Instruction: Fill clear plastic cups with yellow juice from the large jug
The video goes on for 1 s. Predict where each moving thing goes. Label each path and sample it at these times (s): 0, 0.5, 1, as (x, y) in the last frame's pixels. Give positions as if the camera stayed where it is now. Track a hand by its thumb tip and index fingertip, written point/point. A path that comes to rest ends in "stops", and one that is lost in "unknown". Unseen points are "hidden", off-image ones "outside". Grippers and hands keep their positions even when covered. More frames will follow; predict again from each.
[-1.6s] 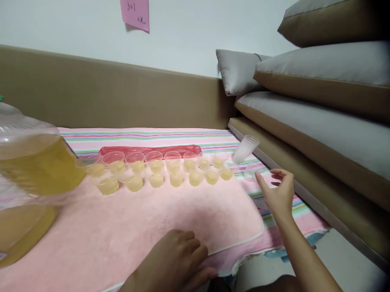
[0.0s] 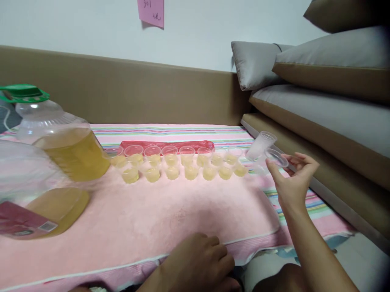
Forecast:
clear plastic cup: (271, 161) (188, 189) (181, 199)
left hand: outside/(222, 273) outside/(213, 279) outside/(210, 283)
right hand: (267, 162)/(294, 157) (184, 191)/(200, 170) (174, 205)/(188, 179)

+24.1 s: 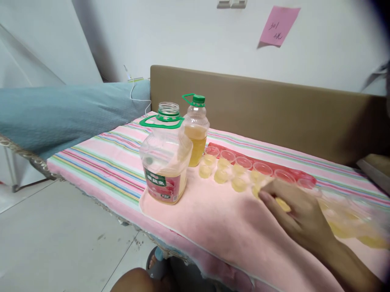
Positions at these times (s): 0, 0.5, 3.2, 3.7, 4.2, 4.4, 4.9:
stack of clear plastic cups: hidden outside outside outside outside hidden (377, 252)
right hand: (262, 192)/(264, 201) (338, 283)/outside outside outside unknown

